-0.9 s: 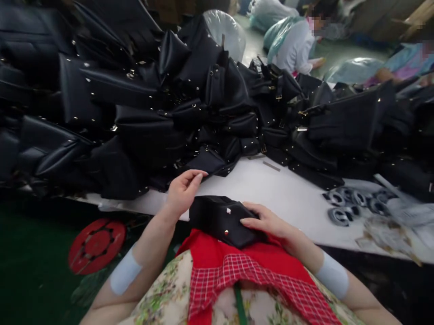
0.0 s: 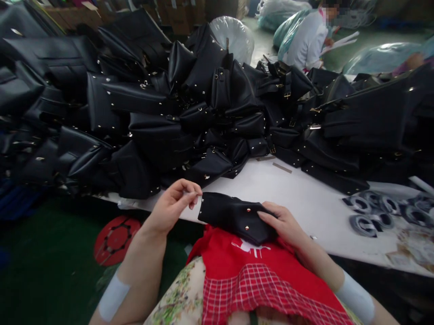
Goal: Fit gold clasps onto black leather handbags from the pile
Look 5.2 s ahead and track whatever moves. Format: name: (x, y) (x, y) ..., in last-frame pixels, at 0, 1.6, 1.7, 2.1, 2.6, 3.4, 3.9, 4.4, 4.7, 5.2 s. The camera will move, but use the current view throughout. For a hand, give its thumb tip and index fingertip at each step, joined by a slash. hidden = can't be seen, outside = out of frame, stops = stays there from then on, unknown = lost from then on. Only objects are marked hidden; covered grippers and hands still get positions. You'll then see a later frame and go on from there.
small black handbag with gold clasp: (236, 218) (269, 194) (270, 193) (273, 186) (275, 185) (247, 209) (248, 216) (243, 203) (246, 209) (247, 210)
left hand: (200, 197)/(196, 200) (201, 201)/(198, 204) (203, 201)/(198, 206) (204, 206)/(202, 206) (205, 209)/(202, 209) (248, 207)/(249, 203) (244, 209)/(242, 210) (246, 227)/(244, 230) (243, 208)/(245, 204) (246, 210)/(245, 211)
right hand: (260, 214)/(257, 219) (301, 194)/(298, 194) unknown

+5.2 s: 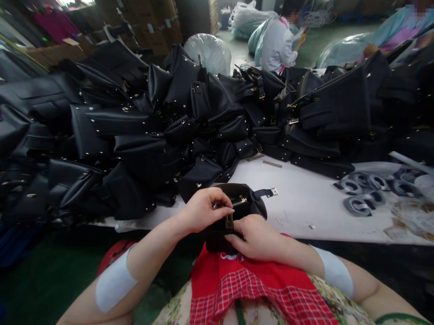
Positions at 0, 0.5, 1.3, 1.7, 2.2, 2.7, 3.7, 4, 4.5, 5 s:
left hand: (231, 209)/(231, 210) (233, 211)/(233, 215) (237, 211)/(233, 210) (226, 217)/(225, 222) (232, 208)/(233, 202) (231, 206)/(230, 210) (233, 205)/(237, 211) (232, 207)/(235, 214) (233, 218)/(233, 220) (231, 212)/(232, 209)
right hand: (227, 237)/(232, 240) (229, 238)/(234, 243) (228, 237)/(232, 247) (231, 226)/(237, 235) (229, 231)/(234, 237) (228, 234)/(232, 242) (232, 223)/(240, 236) (232, 226)/(241, 236) (229, 228)/(240, 240) (231, 220)/(238, 234)

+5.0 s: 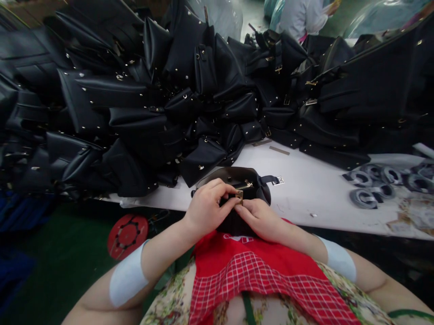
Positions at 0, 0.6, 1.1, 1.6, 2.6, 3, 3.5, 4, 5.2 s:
small black handbag with gold clasp: (239, 191) (240, 187) (241, 190) (238, 191) (240, 189) (242, 188) (242, 185) stops
left hand: (236, 197)/(236, 194) (239, 198)/(240, 202) (237, 192)/(240, 188) (241, 196)/(247, 201) (238, 203)/(240, 195) (239, 196)/(241, 196) (242, 204)/(241, 204) (241, 194)/(239, 195) (235, 191)/(234, 198)

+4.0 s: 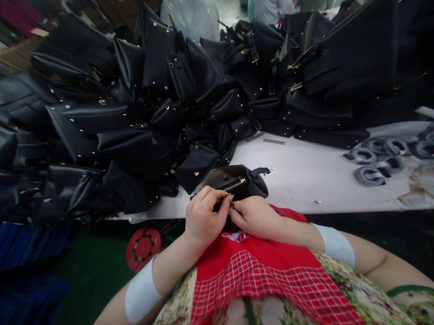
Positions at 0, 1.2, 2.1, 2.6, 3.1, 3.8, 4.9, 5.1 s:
left hand: (228, 197)/(227, 199) (222, 196)/(223, 202) (214, 196)/(213, 192) (229, 200)/(225, 205) (226, 197)/(222, 202) (217, 189)/(221, 193) (221, 197)/(225, 194) (220, 201)/(220, 202)
right hand: (228, 208)/(236, 218) (229, 204)/(238, 218) (227, 209)/(236, 219) (227, 215)/(237, 222) (223, 222)/(237, 222) (224, 216)/(238, 219) (225, 210)/(238, 213) (225, 210)/(236, 213)

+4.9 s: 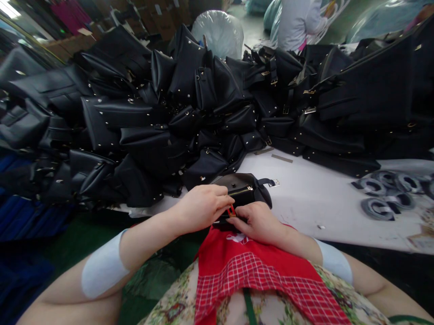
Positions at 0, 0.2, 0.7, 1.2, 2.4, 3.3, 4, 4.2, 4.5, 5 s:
small black handbag with gold clasp: (241, 194) (242, 193) (244, 195) (246, 192) (248, 191) (248, 193) (247, 190) (268, 176) (270, 168) (270, 166)
left hand: (228, 207)/(232, 204) (226, 210)/(226, 211) (224, 196)/(225, 195) (227, 206)/(224, 210) (231, 203)/(234, 199) (228, 200)/(230, 203) (206, 185)/(211, 187) (203, 188)/(207, 188) (203, 192)/(204, 191) (179, 209)/(188, 208)
right hand: (229, 220)/(241, 225) (229, 220)/(239, 224) (231, 217)/(242, 223) (229, 213)/(236, 219) (231, 209)/(237, 216) (231, 211)/(238, 217) (279, 170)/(281, 181) (305, 158)/(311, 157) (265, 178)/(268, 171) (216, 170)/(211, 159)

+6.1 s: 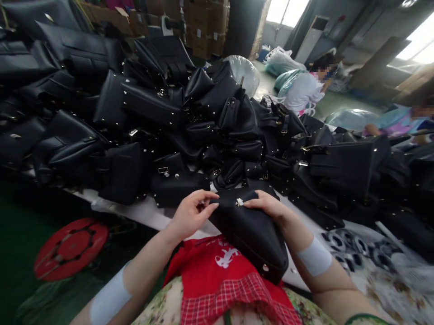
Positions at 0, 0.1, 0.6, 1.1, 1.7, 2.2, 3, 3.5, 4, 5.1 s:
large black handbag with gold studs: (251, 229) (258, 230) (252, 237) (240, 232) (248, 229) (249, 237) (251, 232) (251, 233) hidden (243, 214)
left hand: (216, 205)/(217, 200) (230, 210)/(230, 203) (239, 211)/(243, 212) (228, 200)/(228, 199) (275, 259)/(272, 256) (208, 209)/(208, 207) (207, 220)/(205, 218) (209, 224)/(206, 226) (211, 222)/(209, 222) (203, 213)/(202, 210)
right hand: (244, 207)/(238, 204) (246, 211)/(239, 207) (241, 213)/(237, 211) (247, 206)/(243, 206) (251, 207)/(249, 209) stops

